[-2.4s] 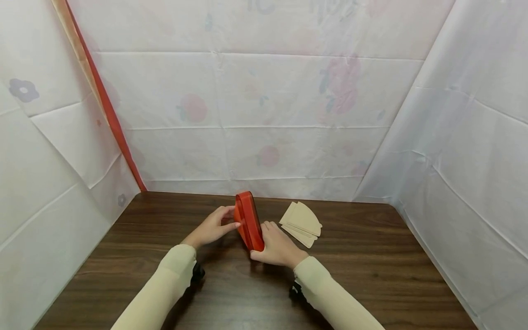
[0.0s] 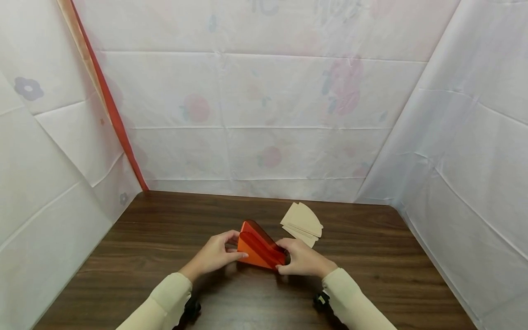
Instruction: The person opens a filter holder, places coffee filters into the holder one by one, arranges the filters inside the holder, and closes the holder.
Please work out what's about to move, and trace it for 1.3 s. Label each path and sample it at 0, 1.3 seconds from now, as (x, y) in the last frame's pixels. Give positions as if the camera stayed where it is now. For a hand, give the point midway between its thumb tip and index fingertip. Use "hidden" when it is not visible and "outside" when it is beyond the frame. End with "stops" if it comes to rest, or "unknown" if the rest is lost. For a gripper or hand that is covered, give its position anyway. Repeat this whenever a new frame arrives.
orange filter holder with translucent hinged lid: (260, 247) (262, 259)
left hand: (240, 249) (240, 263)

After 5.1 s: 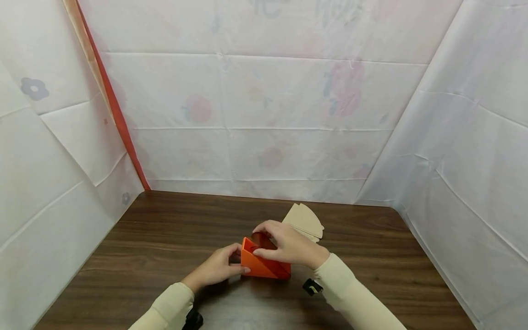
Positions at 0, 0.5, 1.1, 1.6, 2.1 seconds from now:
right hand: (247, 245) (261, 243) (282, 243) (296, 246) (310, 250)

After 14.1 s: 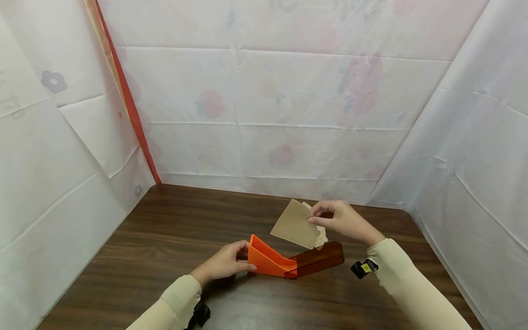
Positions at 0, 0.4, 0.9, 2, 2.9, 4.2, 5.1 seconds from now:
brown paper coffee filter: (296, 225) (292, 231) (285, 237) (277, 248) (274, 253) stops
right hand: (303, 221) (298, 226) (289, 232) (275, 242) (271, 249) (270, 252) (278, 233)

